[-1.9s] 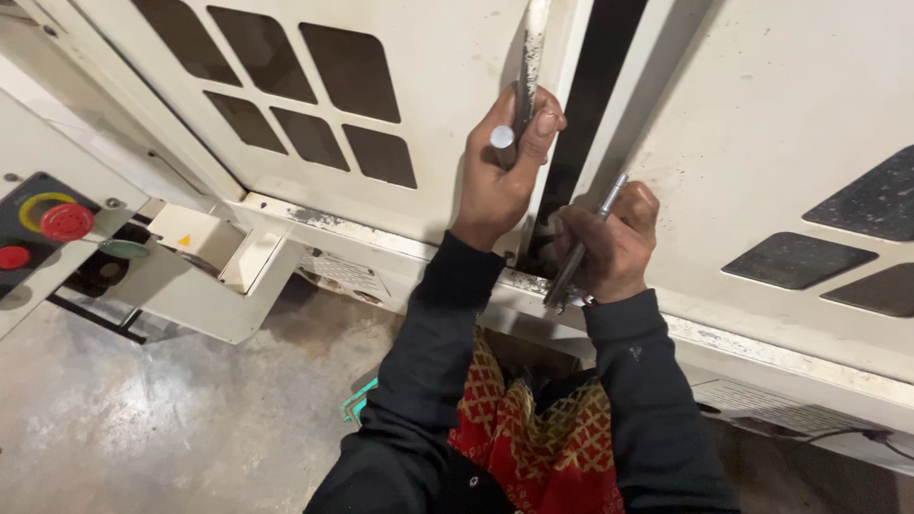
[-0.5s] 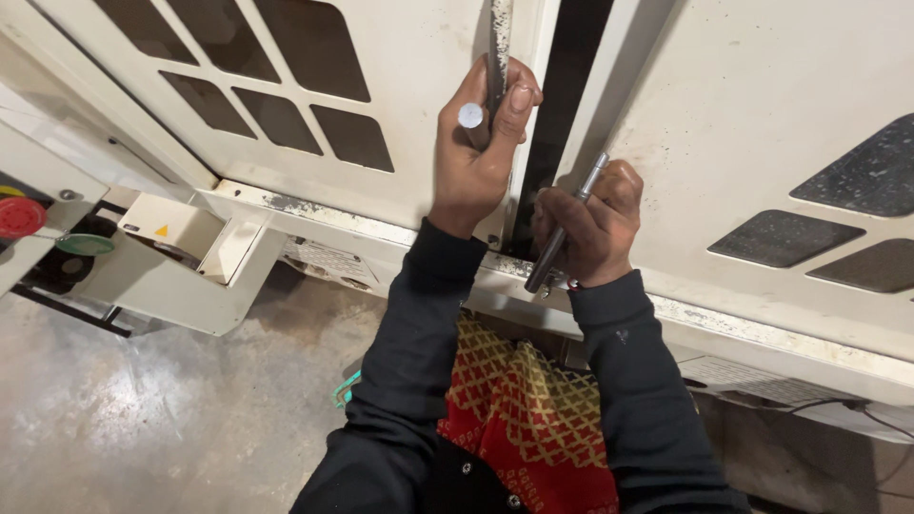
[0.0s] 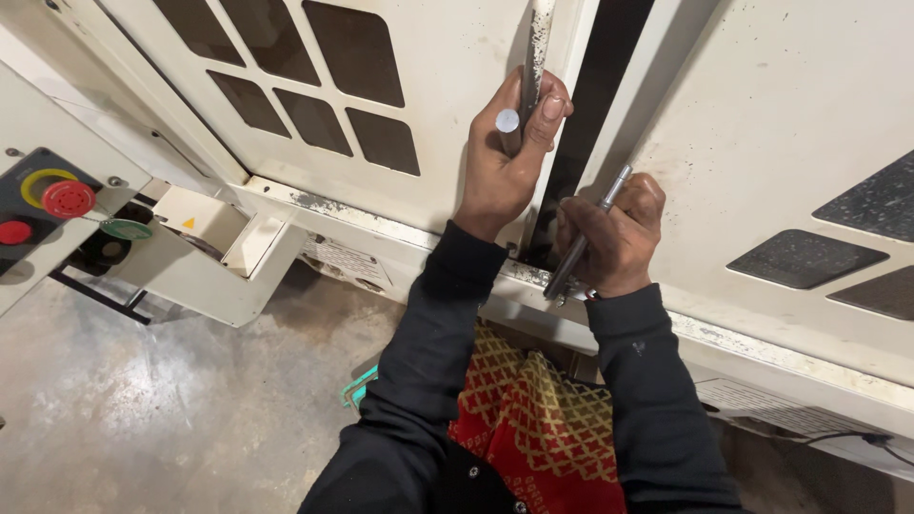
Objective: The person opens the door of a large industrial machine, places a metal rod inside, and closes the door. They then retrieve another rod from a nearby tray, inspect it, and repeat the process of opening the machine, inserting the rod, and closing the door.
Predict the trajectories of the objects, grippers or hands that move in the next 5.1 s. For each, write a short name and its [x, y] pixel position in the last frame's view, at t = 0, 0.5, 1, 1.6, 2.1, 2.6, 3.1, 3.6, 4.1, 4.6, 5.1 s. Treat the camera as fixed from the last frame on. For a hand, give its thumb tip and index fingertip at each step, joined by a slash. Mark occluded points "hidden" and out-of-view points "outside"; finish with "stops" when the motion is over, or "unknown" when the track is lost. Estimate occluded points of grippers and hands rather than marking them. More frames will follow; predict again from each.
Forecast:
white sliding machine door with windows: [368, 89] [368, 89] [368, 89] [368, 89] [368, 89] [368, 89] [367, 87] [333, 80] [314, 76] stops
dark steel rod: [508, 131] [509, 133] [510, 132] [510, 131] [510, 132] [508, 129] [508, 121] [461, 112] [431, 106] stops
steel rod with machined tip: [588, 233] [587, 234] [589, 235] [588, 234] [588, 235] [587, 234] [588, 235] [592, 238] [605, 244] [606, 245] [637, 265]
left hand: [559, 98]/[564, 101] [559, 100]/[566, 103] [558, 100]/[565, 103] [556, 101]/[565, 99] [555, 101]/[565, 101] [554, 99]/[564, 99] [555, 98]/[558, 113] [502, 83]/[514, 95] [472, 71]/[487, 91] stops
right hand: [566, 214]/[568, 202] [566, 209]/[566, 203] [568, 211]/[570, 204] [568, 211]/[568, 205] [564, 212]/[567, 205] [565, 213]/[566, 204] [571, 215]/[571, 203] [573, 216]/[574, 205] [576, 217]/[582, 208] [579, 217]/[585, 211] [613, 254]/[597, 235]

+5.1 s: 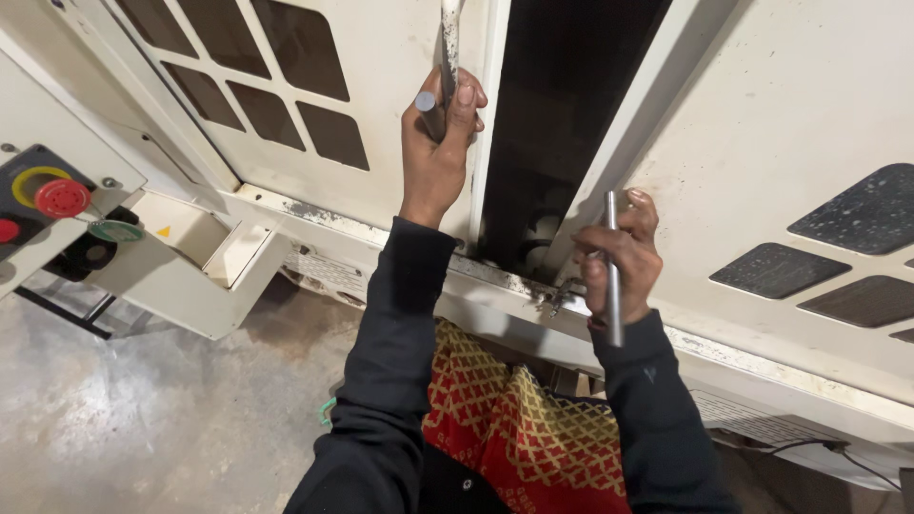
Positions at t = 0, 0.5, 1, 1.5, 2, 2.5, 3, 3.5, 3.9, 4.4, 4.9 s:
dark steel rod: [430, 114] [430, 122] [450, 122] [462, 131] [459, 132] [451, 133] stops
steel rod with machined tip: [614, 267] [675, 313] [637, 270] [638, 276] [633, 265] [628, 282] stops
left hand: [468, 87]/[481, 104] [471, 91]/[482, 108] [489, 94]/[503, 108] [499, 100]/[510, 111] [491, 102]/[504, 109] stops
right hand: [593, 256]/[578, 240] [679, 274]/[650, 252] [619, 249]/[602, 260] [618, 253]/[603, 264] [611, 241]/[605, 247] [612, 257]/[603, 250] stops

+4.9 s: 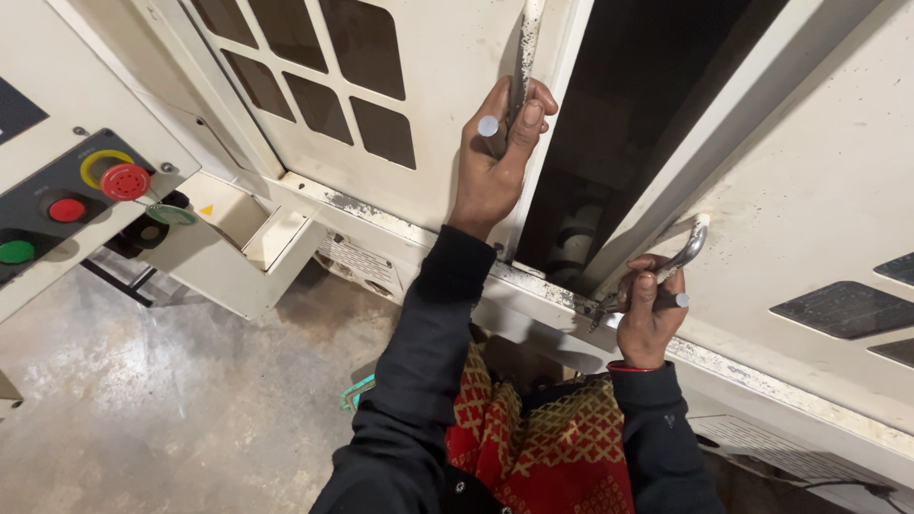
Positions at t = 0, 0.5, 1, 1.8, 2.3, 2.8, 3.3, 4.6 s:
white sliding machine door with windows: [367, 83] [367, 83] [367, 83] [367, 83] [375, 90] [309, 86] [257, 72] [214, 17]
white sliding machine door with speckled windows and latch: [811, 203] [811, 203] [811, 203] [811, 203] [808, 212] [874, 262] outside hidden
dark steel rod: [491, 136] [488, 140] [487, 137] [490, 139] [493, 128] [363, 111] [242, 85] hidden
steel rod with machined tip: [664, 301] [664, 305] [662, 304] [662, 306] [670, 301] [725, 346] outside [524, 307]
left hand: [541, 104]/[550, 115] [536, 107]/[547, 112] [534, 107]/[546, 111] [537, 110]/[549, 116] [531, 104]/[543, 121] [398, 84]/[415, 96] [240, 37]/[266, 60] [468, 109]/[465, 110]
right hand: [647, 275]/[636, 265] [647, 277]/[637, 268] [645, 276]/[635, 267] [645, 280]/[634, 273] [652, 277]/[638, 281] [706, 324]/[695, 326] outside [531, 309]/[522, 291]

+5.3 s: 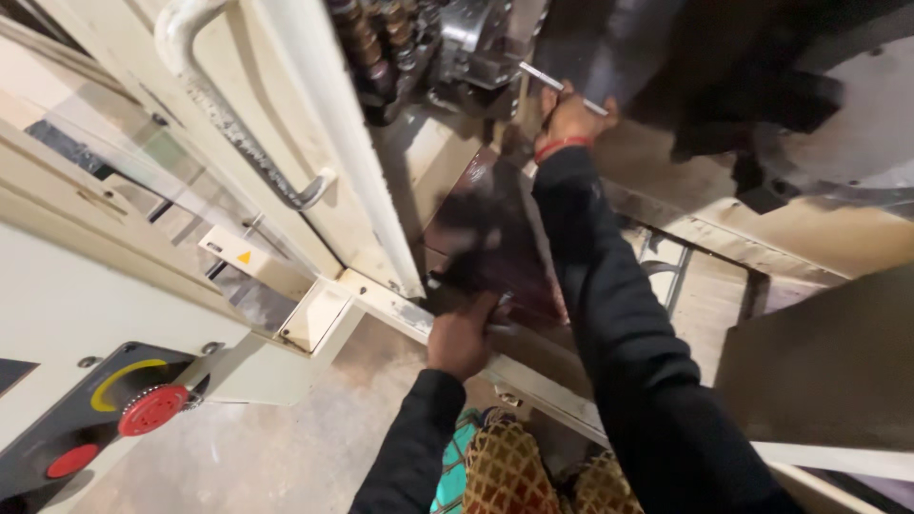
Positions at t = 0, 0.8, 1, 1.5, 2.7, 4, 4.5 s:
dark steel rod: hidden [508, 300] [516, 304] hidden outside outside outside
steel rod with machined tip: [563, 89] [547, 79] [543, 77] [534, 72] hidden hidden hidden
shiny machined steel rod: hidden [513, 329] [521, 334] hidden outside [691, 474] [691, 474]
shiny machined steel rod: hidden hidden hidden hidden outside [734, 507] [728, 504]
left hand: [493, 322]/[496, 296] [504, 320]/[507, 290] [508, 327]/[514, 292] [508, 324]/[508, 297] outside [696, 486]/[728, 475] [692, 494]/[724, 471]
right hand: [569, 95]/[609, 96] [527, 114]/[572, 120] [523, 105]/[571, 114] [521, 97]/[585, 59] outside outside outside

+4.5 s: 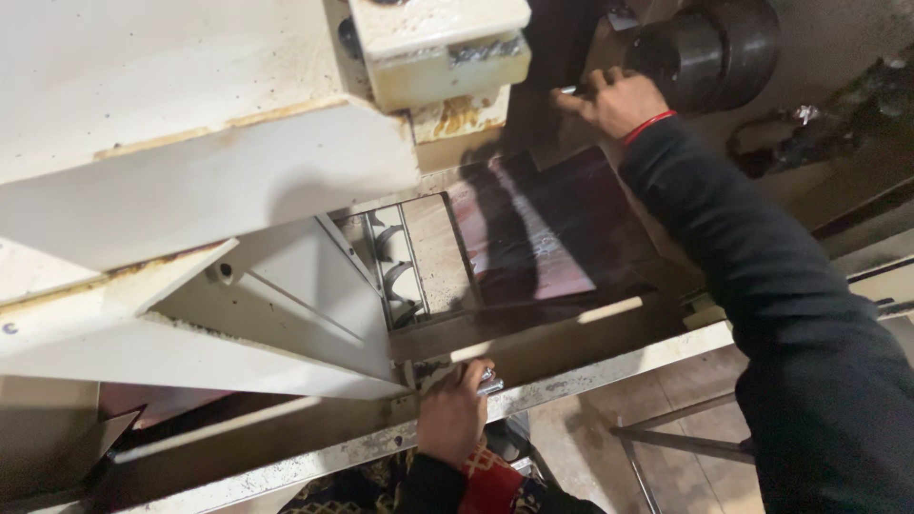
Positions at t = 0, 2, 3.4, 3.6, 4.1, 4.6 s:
white sliding machine door with speckled windows and latch: [883, 271] [883, 271] [413, 325] [410, 327] [427, 303] [442, 279]
dark steel rod: [593, 87] [618, 75] hidden hidden hidden hidden
shiny machined steel rod: [487, 377] [512, 347] outside outside outside outside
shiny machined steel rod: [490, 388] [514, 359] outside outside outside outside
left hand: [482, 397]/[486, 362] [504, 361]/[502, 337] outside outside outside outside
right hand: [590, 102]/[555, 91] [795, 269]/[832, 256] [425, 347]/[443, 293] [425, 351]/[434, 309] [411, 344]/[421, 328] [408, 340]/[413, 321]

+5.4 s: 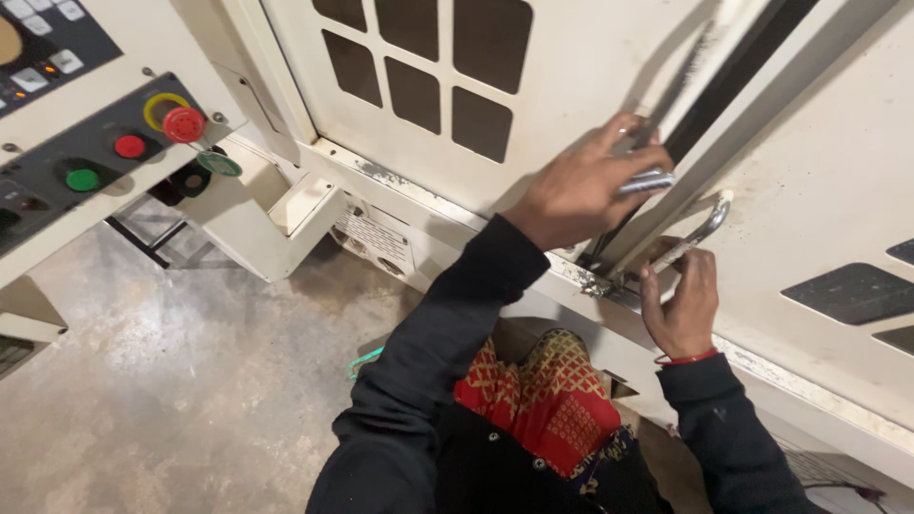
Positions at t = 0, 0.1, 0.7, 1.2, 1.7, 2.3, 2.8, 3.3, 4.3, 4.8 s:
white sliding machine door with windows: [493, 79] [513, 86] [515, 96] [515, 96] hidden hidden hidden hidden hidden hidden
white sliding machine door with speckled windows and latch: [814, 186] [835, 259] stops
shiny machined steel rod: [644, 180] [667, 192] [669, 214] [652, 210] [510, 204] [660, 429] [673, 445] [643, 437] [640, 424] [639, 425]
shiny machined steel rod: [647, 187] [670, 200] [670, 225] [640, 224] [501, 212] outside outside outside outside outside
left hand: [655, 196]/[666, 169] [676, 210]/[694, 178] [695, 230]/[704, 203] [688, 214]/[693, 214] [537, 192]/[545, 180] [673, 388]/[698, 401] [679, 438]/[695, 445] [655, 424]/[671, 428] [652, 413]/[665, 412] [650, 414]/[663, 414]
right hand: [649, 270]/[670, 247] [663, 294]/[681, 270] [666, 327]/[664, 310] [655, 344]/[664, 318] [665, 322]/[672, 299] outside outside outside outside outside

